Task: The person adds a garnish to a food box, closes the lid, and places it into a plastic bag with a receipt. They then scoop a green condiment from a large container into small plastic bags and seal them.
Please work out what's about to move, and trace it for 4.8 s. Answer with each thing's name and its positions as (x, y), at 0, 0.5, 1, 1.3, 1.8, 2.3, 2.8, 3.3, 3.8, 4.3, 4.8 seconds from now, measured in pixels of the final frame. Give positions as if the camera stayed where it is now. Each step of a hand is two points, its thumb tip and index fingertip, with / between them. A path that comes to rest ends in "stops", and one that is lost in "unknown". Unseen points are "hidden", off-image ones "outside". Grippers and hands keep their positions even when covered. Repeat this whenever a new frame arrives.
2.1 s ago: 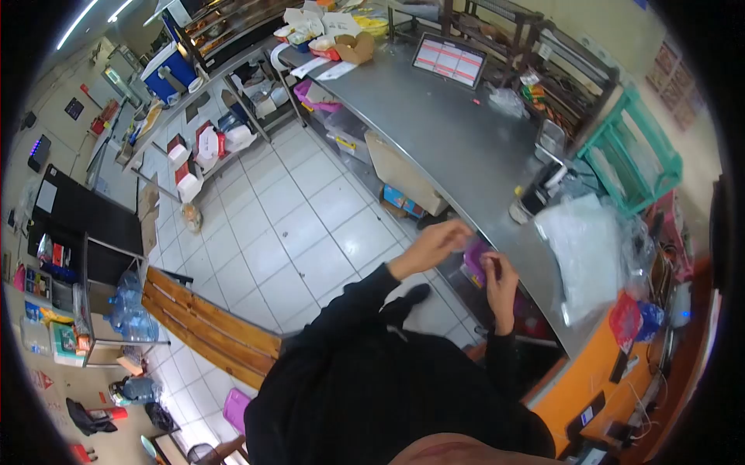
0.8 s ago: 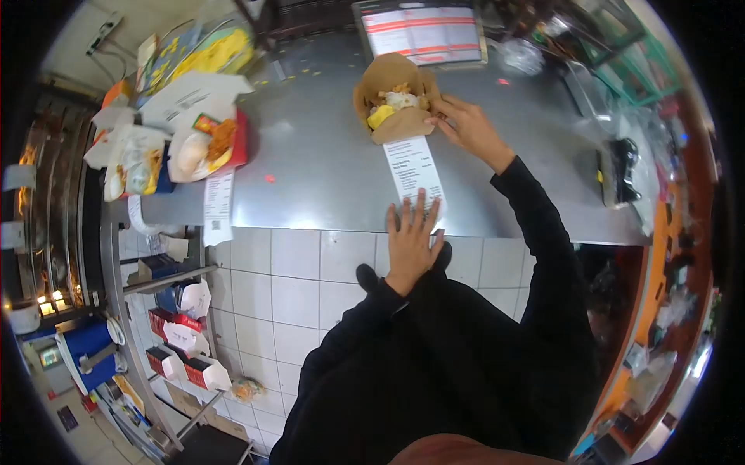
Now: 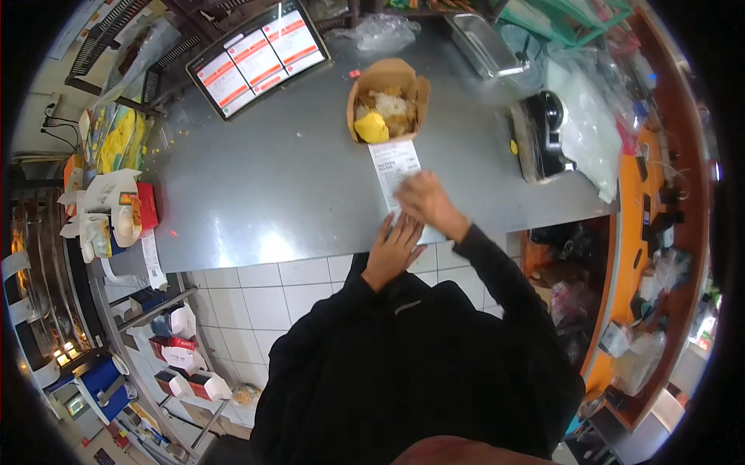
brown paper food box: (388, 102) (388, 102) (386, 121) (381, 101) stops
white printed receipt: (399, 180) (417, 178) stops
large plastic-lined tub of green condiment: hidden hidden hidden (638, 367) (638, 367) (654, 387) (622, 311) (323, 350) (253, 287) (257, 242) (215, 240)
black serving spoon: hidden hidden hidden hidden hidden (653, 395) (653, 395) (333, 299) (259, 254) (263, 231) (260, 212)
left hand: (424, 248)/(420, 220) (348, 160)/(326, 106) (371, 142)/(356, 89) (488, 152)/(489, 92) (636, 315)/(640, 304) (666, 383)/(676, 367) (600, 383)/(597, 386) (286, 411)/(273, 418) (238, 380)/(231, 391) (245, 341)/(232, 351) (196, 330)/(192, 340)
right hand: (402, 201)/(401, 196) (452, 54)/(459, 48) (437, 92)/(436, 87) (559, 259)/(570, 253) (628, 406)/(628, 401) (640, 434)/(642, 437) (600, 334)/(611, 322) (360, 304)/(352, 297) (266, 263)/(258, 260) (266, 236)/(261, 232) (262, 244)/(254, 238)

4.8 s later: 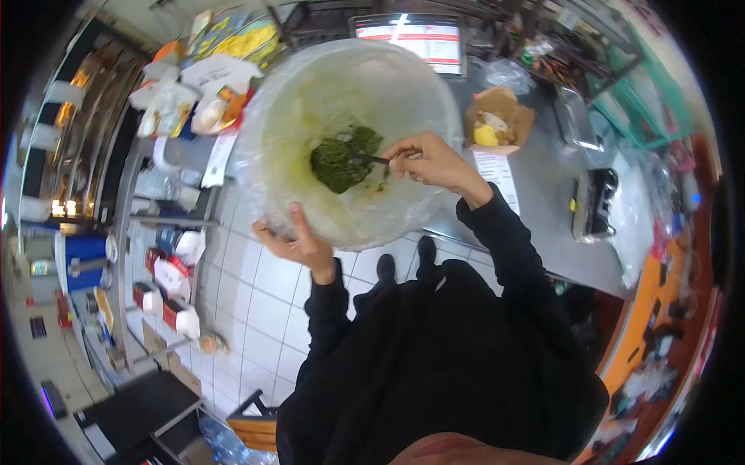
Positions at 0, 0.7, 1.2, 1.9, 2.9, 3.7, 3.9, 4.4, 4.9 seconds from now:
large plastic-lined tub of green condiment: (349, 144) (341, 123) (450, 187) outside hidden hidden hidden hidden hidden
black serving spoon: (368, 158) (511, 127) hidden hidden hidden hidden hidden hidden hidden
left hand: (291, 201)/(274, 212) (278, 166)/(252, 173) (335, 222)/(284, 191) (545, 432)/(554, 422) (502, 233)/(513, 233) (484, 150)/(467, 92) (497, 155)/(470, 97) (495, 159)/(499, 139) (494, 135)/(504, 128)
right hand: (397, 164)/(386, 159) (534, 142)/(531, 125) (595, 295)/(652, 260) outside outside (538, 141)/(545, 113) (511, 155)/(536, 124) (516, 159)/(516, 135) (514, 147)/(522, 119)

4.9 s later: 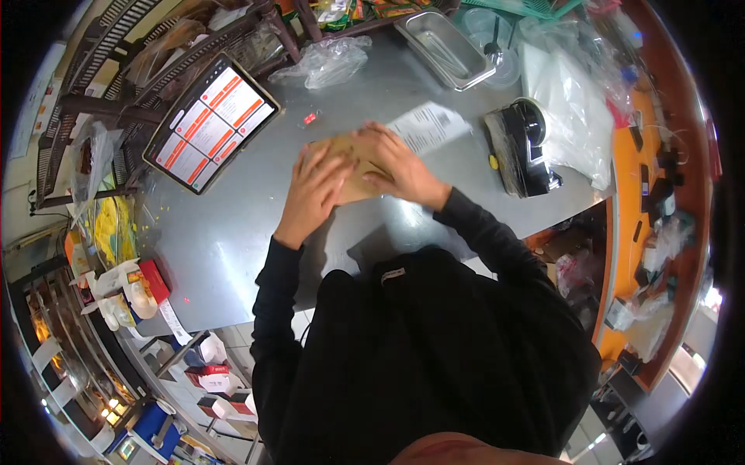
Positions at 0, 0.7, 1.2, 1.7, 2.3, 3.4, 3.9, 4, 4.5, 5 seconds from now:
brown paper food box: (353, 167) (367, 209) (367, 207) (355, 215) (355, 211) (387, 104) stops
clear plastic carrier bag: hidden hidden hidden hidden hidden (566, 115) (572, 122) (571, 119) (669, 172) (663, 258)
left hand: (342, 184)/(349, 165) (346, 212)/(345, 206) (342, 222)/(336, 215) (331, 243)/(325, 236) (335, 230)/(330, 228) (411, 181)/(415, 171) (603, 226)/(608, 225) (612, 218)/(620, 217) (655, 187)/(644, 136) (637, 253)/(637, 238)
right hand: (374, 179)/(361, 143) (366, 211)/(358, 201) (358, 216)/(350, 208) (347, 229)/(342, 219) (346, 220)/(344, 215) (573, 127)/(573, 125) (608, 119)/(604, 118) (606, 118)/(602, 116) (674, 202)/(674, 185) (624, 240)/(623, 227)

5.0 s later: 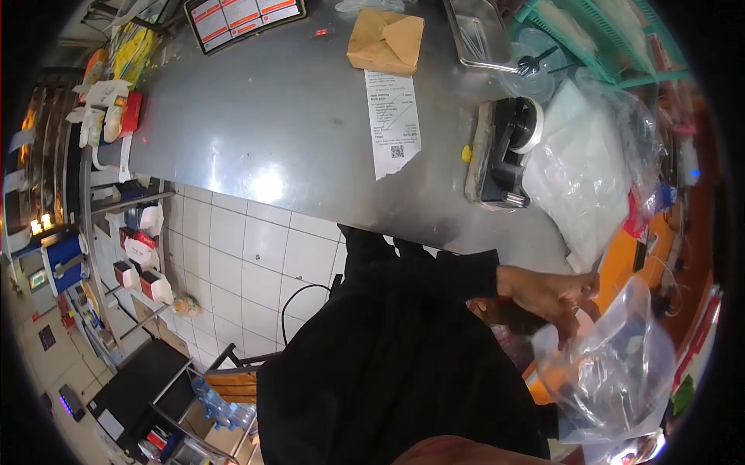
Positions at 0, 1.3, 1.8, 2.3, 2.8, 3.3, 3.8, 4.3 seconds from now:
clear plastic carrier bag: (611, 366) (412, 284) (383, 258) (228, 95) (220, 90) (176, 98) (199, 137) (180, 135)
left hand: (583, 329)/(591, 313) (426, 285)/(444, 256) (376, 249)/(386, 238) (158, 111)/(160, 95) (194, 127)/(198, 101) (115, 148)/(99, 133) (172, 150)/(169, 134) (160, 190)/(146, 167)
right hand: (572, 325)/(578, 311) (456, 325)/(450, 326) (394, 300)/(392, 304) (267, 101)/(263, 80) (227, 129)/(224, 115) (264, 68)/(253, 45) (207, 170)/(191, 155) (234, 24)/(223, 13)

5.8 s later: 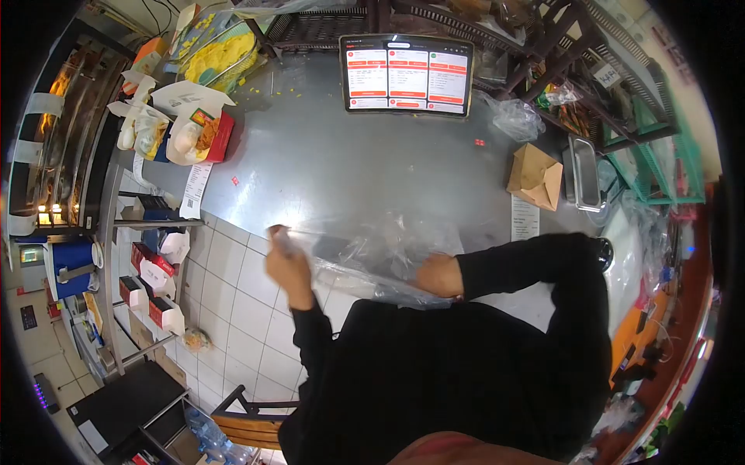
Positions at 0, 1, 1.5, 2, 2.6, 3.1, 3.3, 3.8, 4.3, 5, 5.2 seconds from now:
brown paper food box: (536, 177) (536, 177) (533, 175) (526, 158) (445, 246) (429, 261) (466, 274) (459, 279) (459, 279) (551, 309) (583, 282)
white printed receipt: (525, 219) (525, 219) (525, 219) (525, 219) (525, 219) (525, 219) (525, 219) (518, 226) (387, 307) (545, 305) (580, 281)
clear plastic carrier bag: (372, 258) (367, 249) (444, 252) (454, 254) (511, 249) (448, 292) (420, 279) (469, 321) (454, 336) (614, 343) (609, 290)
left hand: (288, 242)/(284, 229) (285, 223)/(275, 219) (359, 220)/(339, 202) (377, 259)/(357, 214) (395, 249)/(387, 234) (370, 243)/(358, 199) (221, 240)/(249, 224) (262, 384)/(280, 304) (291, 393)/(292, 273) (547, 357)/(553, 145) (613, 278)/(621, 174)
right hand: (409, 282)/(409, 271) (413, 249)/(390, 231) (528, 209)/(519, 157) (538, 194)/(529, 137) (454, 286)/(452, 221) (419, 267)/(415, 248) (456, 320)/(440, 304) (518, 248)/(532, 237) (453, 315)/(438, 298) (657, 329)/(650, 312) (701, 244)/(695, 228)

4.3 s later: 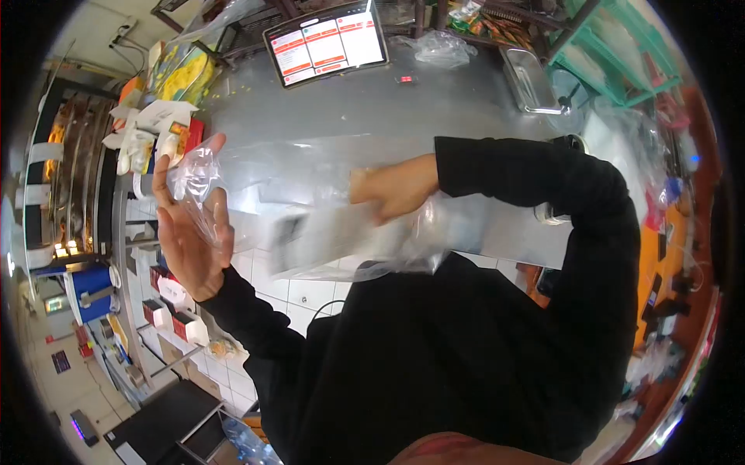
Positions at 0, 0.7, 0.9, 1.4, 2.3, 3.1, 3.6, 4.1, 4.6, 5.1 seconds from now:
brown paper food box: (370, 188) (461, 176) (522, 156) (536, 135) (495, 150) (480, 158) (470, 151) (478, 160) (471, 166) (475, 156)
white printed receipt: (328, 237) (456, 175) (521, 157) (535, 128) (497, 142) (486, 151) (472, 145) (471, 163) (470, 174) hidden
clear plastic carrier bag: (326, 209) (498, 136) (532, 132) (509, 119) (522, 130) (452, 107) (466, 110) (500, 134) (499, 121) (497, 147)
thin translucent plastic glove: hidden hidden (635, 74) (580, 60) (456, 9) hidden hidden hidden hidden hidden
left hand: (148, 213)/(166, 149) (185, 84)/(213, 15) (367, 38)/outside (435, 19)/outside (465, 48)/outside (448, 95)/(399, 4) (489, 64)/outside (502, 139)/(506, 101) (489, 146)/(494, 106) (477, 123)/(480, 115)
right hand: (376, 223)/(363, 211) (616, 136)/(594, 123) (669, 78)/(653, 67) (584, 72)/(584, 70) (530, 54)/(525, 44) (453, 126)/(437, 120) (545, 118)/(532, 115) (532, 135)/(534, 107) (512, 141)/(519, 131) (492, 147)/(500, 126)

